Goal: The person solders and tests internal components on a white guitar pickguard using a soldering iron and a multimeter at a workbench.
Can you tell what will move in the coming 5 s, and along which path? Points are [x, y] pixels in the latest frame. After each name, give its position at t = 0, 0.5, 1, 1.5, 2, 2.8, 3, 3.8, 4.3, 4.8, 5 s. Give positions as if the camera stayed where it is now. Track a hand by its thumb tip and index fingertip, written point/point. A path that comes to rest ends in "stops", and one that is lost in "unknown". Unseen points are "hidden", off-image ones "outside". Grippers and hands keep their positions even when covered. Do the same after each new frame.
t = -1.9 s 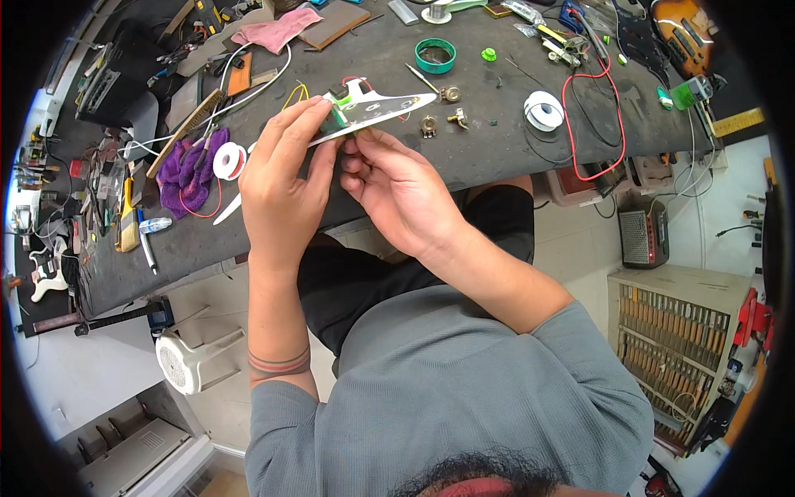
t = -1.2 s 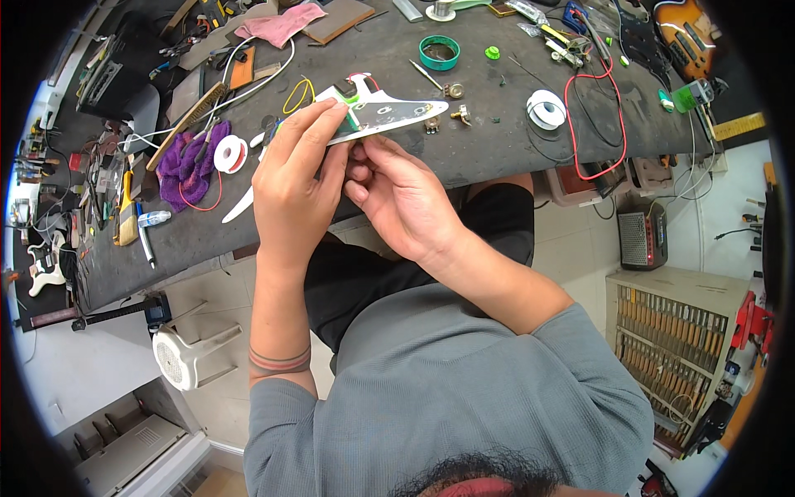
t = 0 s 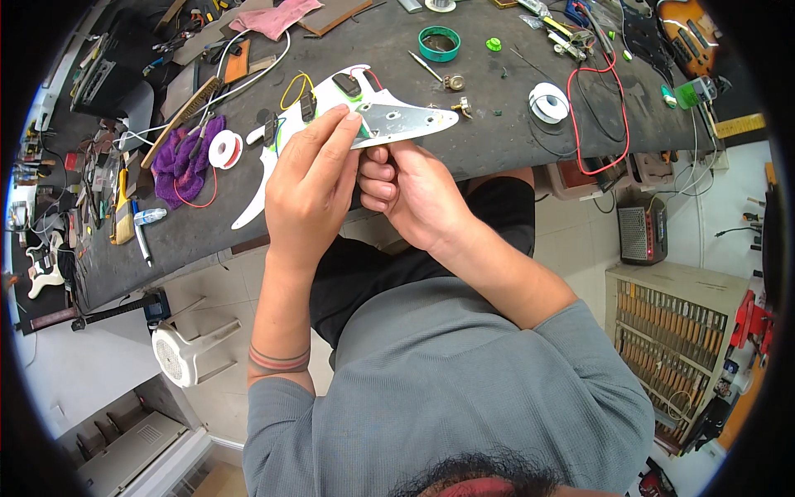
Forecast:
white guitar pickguard: [342, 118] [343, 118] [341, 124] [341, 125] [341, 128] [338, 139] [338, 139] [338, 142] [339, 149] [339, 157] [339, 159]
left hand: [350, 146]/[355, 113] [354, 150]/[359, 114] [357, 157]/[366, 125] [358, 158]/[365, 126] [358, 162]/[367, 133] [347, 173]/[357, 147] [346, 173]/[356, 146] [353, 176]/[357, 150] [360, 189]/[367, 170] [353, 203]/[348, 177] [355, 198]/[351, 171]
right hand: [387, 126]/[386, 158] [396, 131]/[379, 143] [391, 141]/[385, 166] [397, 153]/[379, 152] [391, 151]/[382, 169] [384, 159]/[370, 175] [385, 162]/[369, 182] [384, 170]/[380, 189] [460, 199]/[444, 202] [459, 178]/[455, 155] [432, 202]/[429, 163]

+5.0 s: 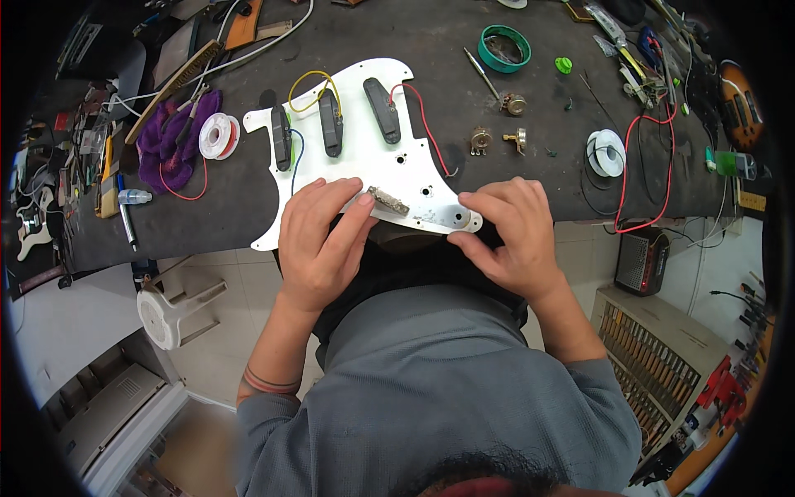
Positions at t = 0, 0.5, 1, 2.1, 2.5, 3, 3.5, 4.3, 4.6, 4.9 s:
left hand: [369, 215]/[371, 195] [361, 212]/[369, 193] [358, 211]/[361, 201] [195, 196]/[191, 186] [197, 194]/[192, 184] [201, 192]/[196, 184] [203, 192]/[198, 182] [205, 187]/[201, 177] [212, 184]/[209, 176] [198, 187]/[197, 179]
right hand: [455, 237]/[464, 199] [459, 230]/[470, 199] [464, 222]/[469, 201] [481, 148]/[480, 139] [521, 151]/[518, 139] [541, 153]/[537, 143] [541, 154]/[536, 146] [532, 162]/[528, 151] [553, 166]/[545, 146] [548, 161]/[536, 147]

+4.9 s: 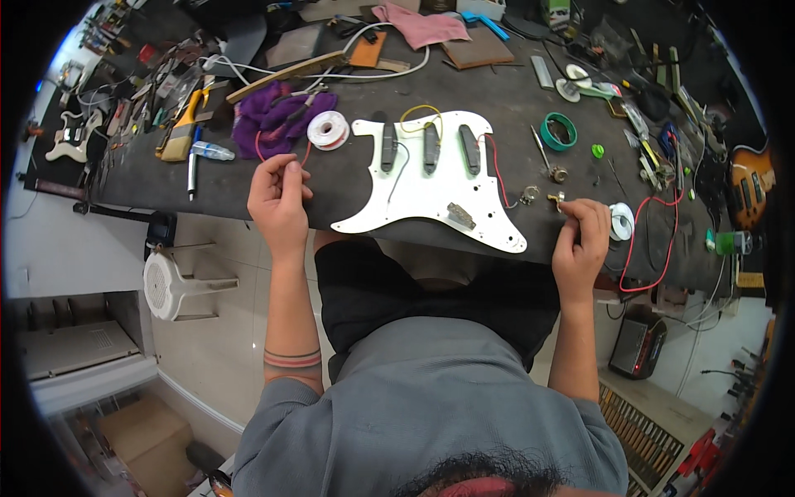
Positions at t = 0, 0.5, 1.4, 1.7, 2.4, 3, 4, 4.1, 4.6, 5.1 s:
blue multimeter: [668, 140] [668, 140] [668, 140] [668, 140] [668, 140] [655, 126] [620, 162] [589, 188] [640, 180] [612, 188]
red-tipped multimeter probe: hidden hidden hidden hidden [690, 160] hidden [665, 190] [648, 218] [693, 225] [686, 185]
black-tipped multimeter probe: hidden hidden hidden hidden hidden hidden hidden hidden [691, 241] [684, 194]
left hand: [293, 162]/[294, 156] [292, 155]/[292, 149] [304, 160]/[302, 153] [306, 162]/[305, 154] [299, 159]/[301, 183] [293, 156]/[293, 179] [600, 212]/[598, 148] [613, 221]/[608, 160] [662, 212]/[659, 184] [649, 234]/[647, 188]
right hand: [575, 220]/[570, 207] [563, 216]/[562, 208] [560, 216]/[559, 208] [559, 220]/[558, 212] [680, 189]/[679, 177] [641, 123]/[653, 136] [637, 224]/[674, 169] [616, 252]/[655, 191] [680, 259]/[690, 207] [677, 179]/[682, 176]

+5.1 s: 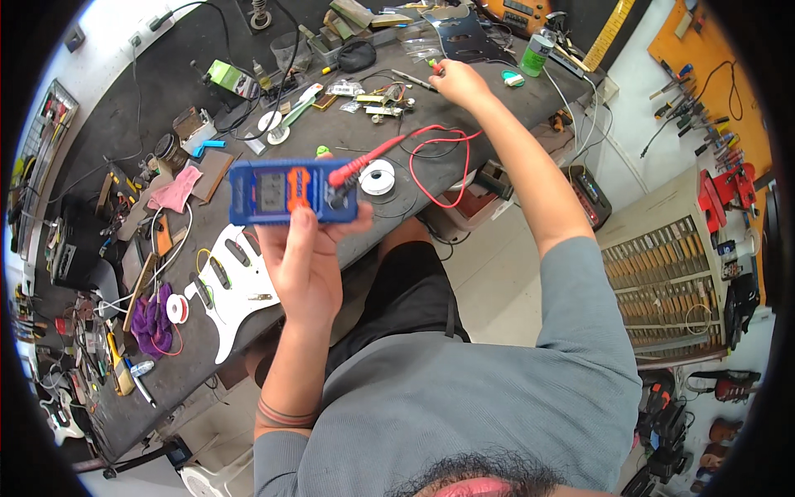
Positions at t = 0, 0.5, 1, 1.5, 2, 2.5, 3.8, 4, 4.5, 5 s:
blue multimeter: [293, 191] [305, 233] [382, 236] [410, 267] [402, 283] [141, 345] [231, 192] stops
red-tipped multimeter probe: [445, 72] outside outside [547, 2] [547, 65] [593, 68] [255, 234] [229, 254] [150, 275] [147, 224]
black-tipped multimeter probe: [451, 80] outside outside [546, 11] [551, 62] [604, 88] [281, 259] [264, 280] [295, 250] [274, 224]
left hand: [299, 204]/[290, 170] [313, 241]/[299, 205] [395, 242]/[388, 214] [407, 259]/[423, 244] [394, 279]/[418, 264] [123, 356]/[135, 315] [248, 240]/[229, 230] [243, 266]/[220, 249] [154, 284]/[143, 269] [150, 222]/[158, 200]
right hand: [431, 79]/[437, 71] outside [513, 5]/[524, 0] [537, 9]/[552, 9] [528, 64]/[540, 68] [594, 54]/[563, 43] [250, 205]/[237, 218] [229, 220]/[217, 230] [276, 242]/[272, 233] [265, 240]/[250, 214]

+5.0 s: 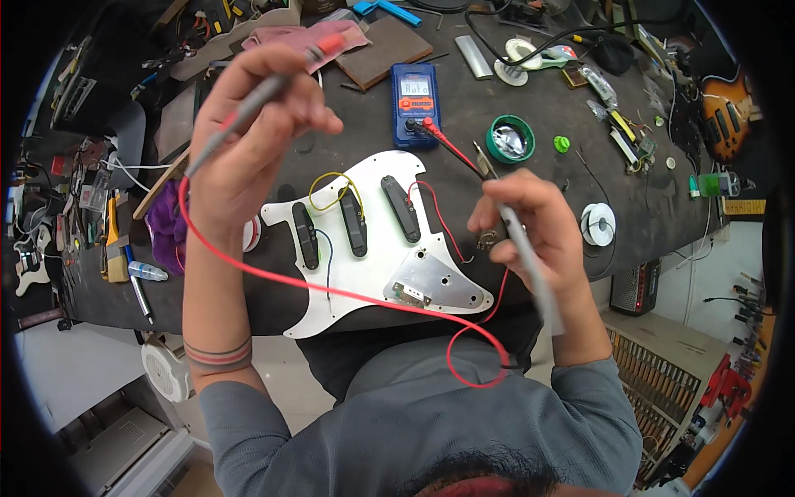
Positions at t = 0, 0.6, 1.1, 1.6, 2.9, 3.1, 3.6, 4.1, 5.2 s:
red-tipped multimeter probe: [257, 99] [342, 142] [348, 142] stops
black-tipped multimeter probe: [522, 245] [505, 231] [498, 229] [494, 231] [486, 239] [485, 243] [485, 250] [484, 250] [494, 225]
left hand: [268, 100]/[304, 58] [377, 155]/[357, 150] [389, 157]/[361, 154] [387, 156]/[360, 154] [388, 158]/[357, 159] stops
right hand: [483, 246]/[485, 197] [444, 236]/[468, 219] [440, 233]/[463, 218] [436, 236]/[461, 219] [428, 244]/[450, 222] [426, 245]/[448, 222] [426, 250]/[446, 224] [426, 247]/[448, 226] [439, 227]/[456, 219]

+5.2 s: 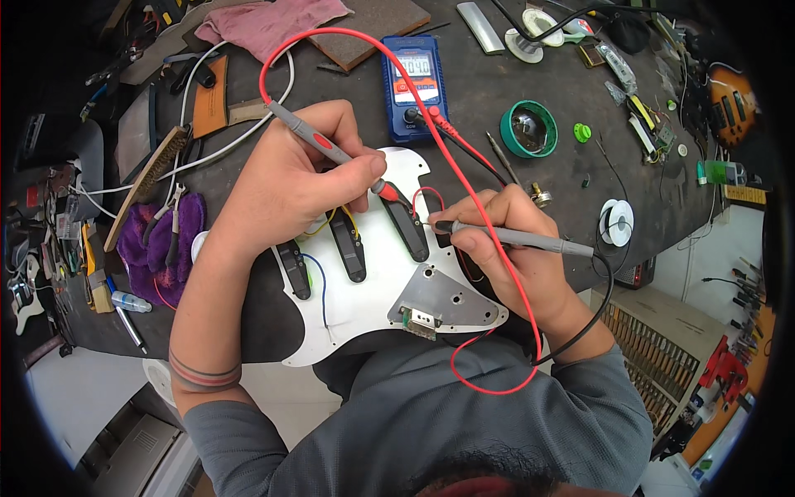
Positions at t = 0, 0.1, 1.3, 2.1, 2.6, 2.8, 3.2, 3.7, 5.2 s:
black-tipped multimeter probe: [514, 237] [514, 232] [517, 217] [516, 217] [516, 217] [517, 218] [517, 218] [518, 217] [514, 222]
left hand: [383, 162]/[348, 164] [385, 160]/[347, 161] [385, 164]/[348, 163] [384, 165]/[350, 164] [386, 168]/[349, 167] [384, 160]/[346, 160] [386, 162]/[351, 162] [384, 169]/[353, 166] [369, 182]/[365, 153]
right hand: [450, 241]/[468, 229] [452, 233]/[466, 223] [453, 219]/[466, 224] [451, 221]/[465, 224] stops

